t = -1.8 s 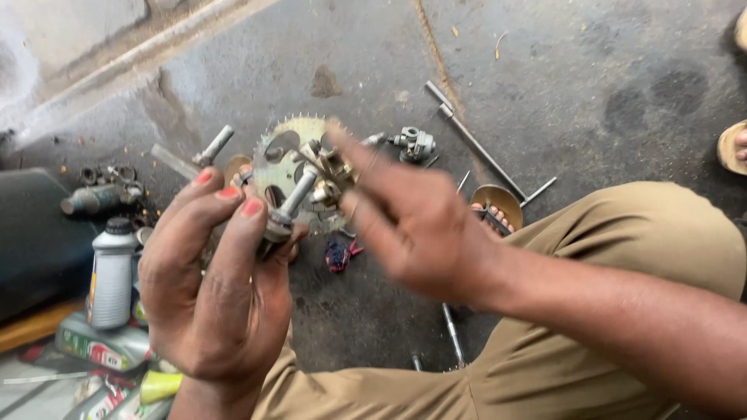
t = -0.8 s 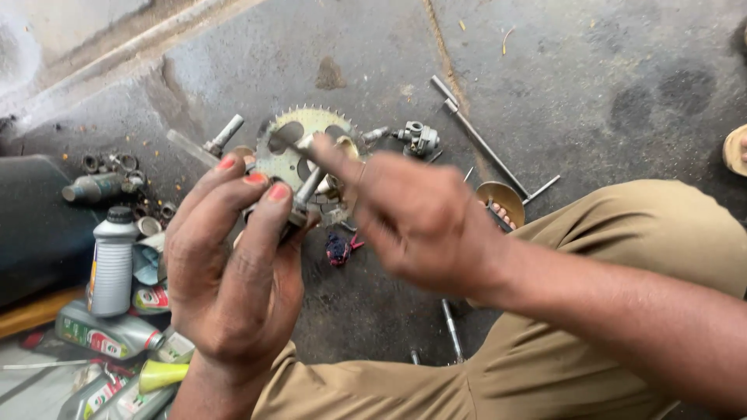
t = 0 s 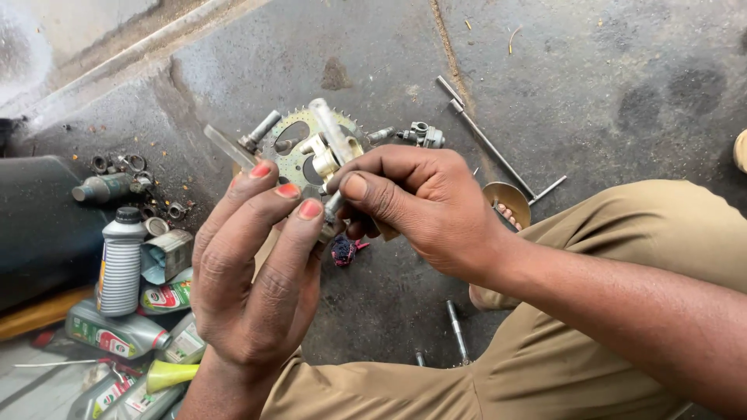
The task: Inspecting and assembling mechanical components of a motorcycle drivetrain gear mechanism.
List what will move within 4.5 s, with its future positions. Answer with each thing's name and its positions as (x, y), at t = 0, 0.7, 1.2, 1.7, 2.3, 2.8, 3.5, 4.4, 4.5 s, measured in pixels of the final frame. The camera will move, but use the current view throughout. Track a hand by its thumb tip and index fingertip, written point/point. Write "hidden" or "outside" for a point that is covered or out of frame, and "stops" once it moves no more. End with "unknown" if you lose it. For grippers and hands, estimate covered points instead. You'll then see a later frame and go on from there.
metal caliper bracket with two pins: (268, 181) (258, 234) (237, 224) (207, 218) (209, 220) (204, 234) (206, 230) (232, 240) (239, 241)
short dark hacksaw blade: (342, 149) (311, 182) (307, 171) (290, 221) (271, 223) (269, 234) (272, 220) (291, 183) hidden
left hand: (322, 214)/(311, 203) (198, 200)/(282, 203) (163, 209)/(244, 194) (113, 207)/(193, 205) (140, 226)/(197, 206) (148, 245)/(194, 213) (151, 244)/(201, 216) (260, 255)/(209, 214) (291, 268)/(219, 225)
right hand: (359, 185)/(336, 190) (328, 270)/(317, 243) (334, 255)/(308, 211) (337, 273)/(303, 207) (338, 269)/(291, 207) (338, 278)/(295, 215) (338, 275)/(294, 209) (356, 242)/(313, 177) (359, 240)/(314, 175)

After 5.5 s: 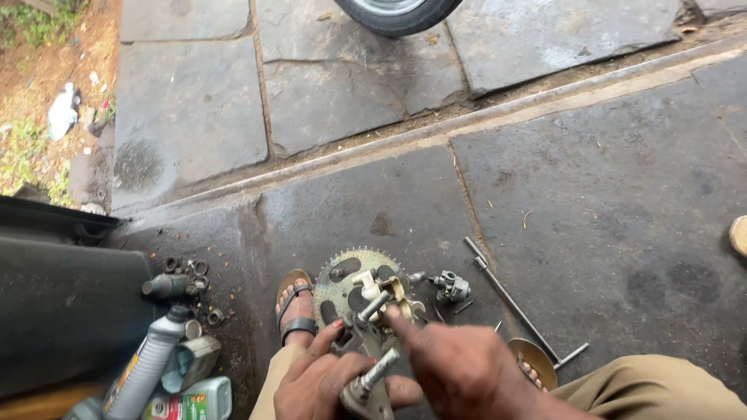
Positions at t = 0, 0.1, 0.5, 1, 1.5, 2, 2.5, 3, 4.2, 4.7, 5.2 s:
metal caliper bracket with two pins: (370, 359) (368, 364) (376, 361) (376, 355) (374, 357) (383, 355) (386, 346) (386, 343) (394, 336) (400, 305) (390, 314)
short dark hacksaw blade: hidden hidden (414, 281) (394, 299) (401, 289) (374, 316) (379, 311) (395, 291) (395, 287) (408, 262) (408, 252)
left hand: (396, 386)/(362, 363) (399, 387)/(367, 365) (382, 378)/(367, 357) (405, 386)/(390, 367) (414, 377)/(379, 357) (392, 368)/(384, 356) (399, 356)/(389, 349) (392, 352)/(387, 340) (424, 356)/(390, 327) (404, 313)/(389, 290) (418, 318)/(386, 294)
right hand: (413, 348)/(396, 300) (418, 340)/(404, 297) (436, 324)/(428, 276) (426, 338)/(414, 291) (430, 335)/(419, 285) (420, 353)/(401, 303) (415, 362)/(406, 300) (423, 344)/(421, 281) (428, 318)/(419, 271) (441, 299)/(421, 267) (429, 286)/(427, 241)

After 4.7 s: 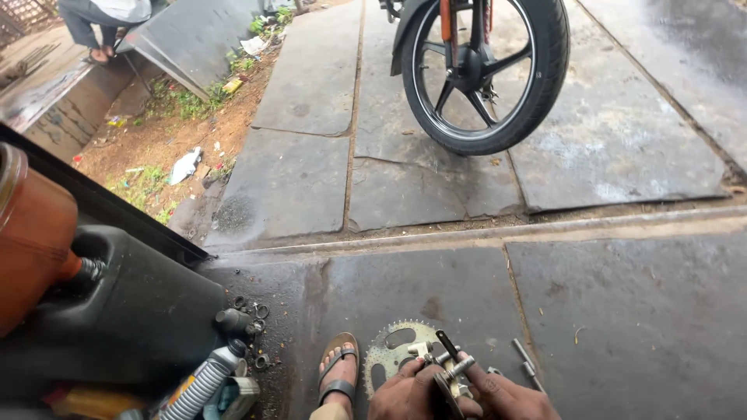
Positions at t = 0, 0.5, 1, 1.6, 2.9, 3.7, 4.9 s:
metal caliper bracket with two pins: (444, 385) (439, 384) (433, 382) (439, 382) (444, 375) (433, 377) (409, 362)
short dark hacksaw blade: (452, 350) (457, 337) (431, 342) (430, 344) (433, 340) (435, 340) (440, 366)
left hand: (446, 394)/(436, 367) (464, 393)/(438, 364) (454, 389)/(434, 366) (455, 391)/(435, 360) (458, 389)/(436, 361) (455, 394)/(437, 368) (424, 375)/(418, 355)
right hand: (478, 395)/(463, 357) (472, 373)/(475, 329) (459, 390)/(447, 365) (454, 388)/(450, 364) (467, 390)/(455, 362) (445, 391)/(445, 348) (474, 395)/(459, 360)

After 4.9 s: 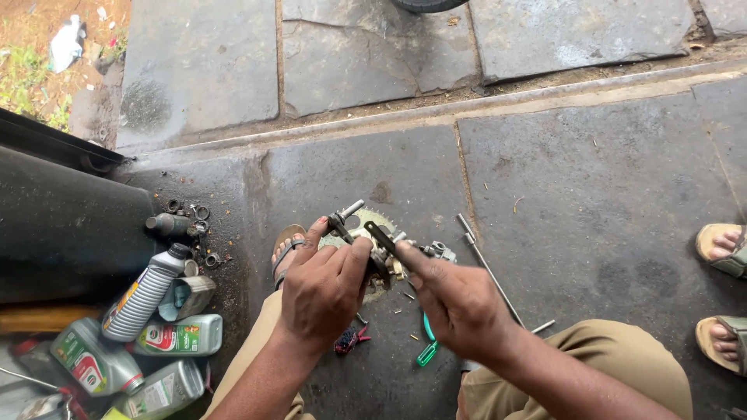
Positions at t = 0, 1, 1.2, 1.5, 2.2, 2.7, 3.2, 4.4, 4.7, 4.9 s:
metal caliper bracket with two pins: (356, 243) (415, 265) (390, 280) (377, 262) (319, 256) (319, 259) (316, 262) (312, 259) (315, 258) (319, 262)
short dark hacksaw blade: (389, 244) (415, 231) (381, 276) (376, 268) (371, 269) (361, 283) (357, 275) (370, 275) (368, 275) (364, 281)
left hand: (372, 254)/(364, 235) (398, 274)/(387, 244) (378, 240)/(408, 272) (377, 240)/(383, 246) (292, 216)/(308, 215) (280, 223)/(302, 218) (281, 231)/(292, 217) (294, 253)/(283, 221) (311, 261)/(292, 228) (316, 263)/(294, 230)
right hand: (424, 267)/(408, 235) (435, 248)/(421, 236) (407, 290)/(390, 262) (393, 291)/(381, 260) (396, 291)/(377, 256) (386, 307)/(367, 272) (382, 315)/(364, 273) (396, 291)/(383, 264) (385, 299)/(376, 267) (384, 302)/(382, 262)

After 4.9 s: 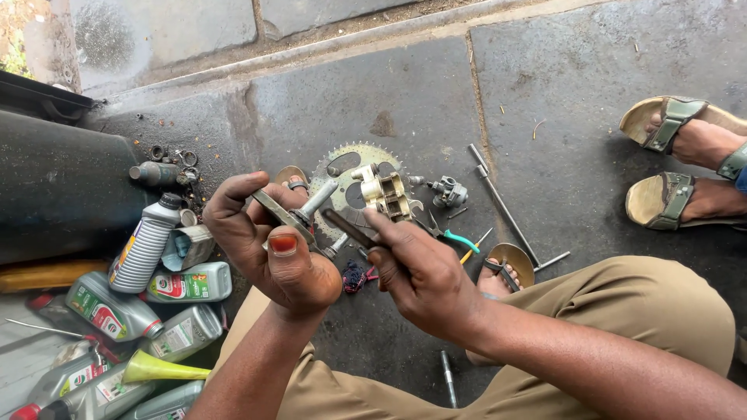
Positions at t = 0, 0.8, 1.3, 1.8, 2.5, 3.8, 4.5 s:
metal caliper bracket with two pins: (289, 222) (306, 228) (304, 233) (355, 314) (370, 309) (369, 309) (344, 224)
short dark hacksaw blade: (353, 231) (351, 241) (385, 216) (376, 225) (361, 239) (357, 247) (368, 204)
left hand: (279, 228)/(256, 182) (301, 242)/(271, 194) (303, 258)/(270, 197) (387, 349)/(349, 283) (395, 358)/(355, 291) (391, 344)/(354, 277) (306, 182)/(347, 197)
right hand: (378, 253)/(371, 208) (368, 272)/(352, 215) (396, 239)/(387, 196) (387, 301)/(357, 248) (391, 284)/(369, 244) (390, 294)/(366, 247) (398, 241)/(383, 191)

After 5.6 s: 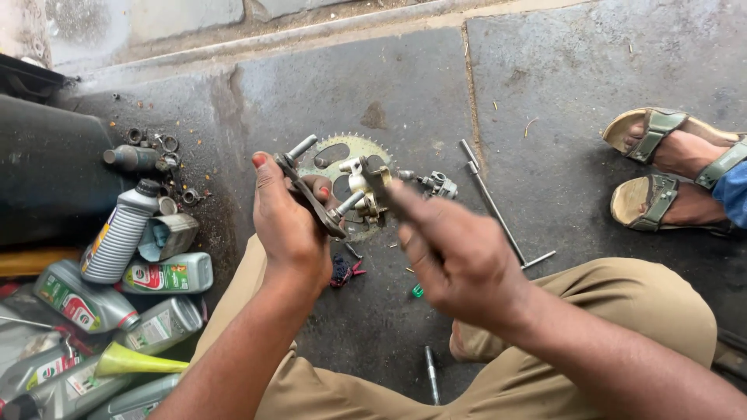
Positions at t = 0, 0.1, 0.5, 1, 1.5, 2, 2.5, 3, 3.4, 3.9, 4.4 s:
metal caliper bracket with two pins: (309, 196) (304, 192) (306, 198) (332, 199) (377, 203) (418, 200) (381, 198) (372, 193) (364, 200) (376, 214) (366, 198)
short dark hacksaw blade: (379, 187) (370, 193) (351, 217) (379, 190) (392, 181) (442, 150) (403, 178) (423, 163) (418, 165) (407, 193) (413, 177)
left hand: (252, 157)/(294, 167) (240, 157)/(281, 166) (245, 161)/(287, 168) (289, 154)/(330, 173) (352, 162)/(379, 176) (430, 237)/(431, 227) (406, 222)/(396, 223) (398, 220)/(382, 228) (396, 227)/(387, 227) (407, 244)/(401, 224) (374, 218)/(383, 234)
right hand: (414, 215)/(403, 166) (401, 233)/(386, 185) (387, 242)/(367, 195) (399, 216)/(396, 183) (400, 206)/(397, 193) (447, 171)/(437, 164) (415, 208)/(402, 148) (438, 186)/(447, 123) (419, 207)/(417, 151) (412, 213)/(413, 153) (417, 199)/(420, 144)

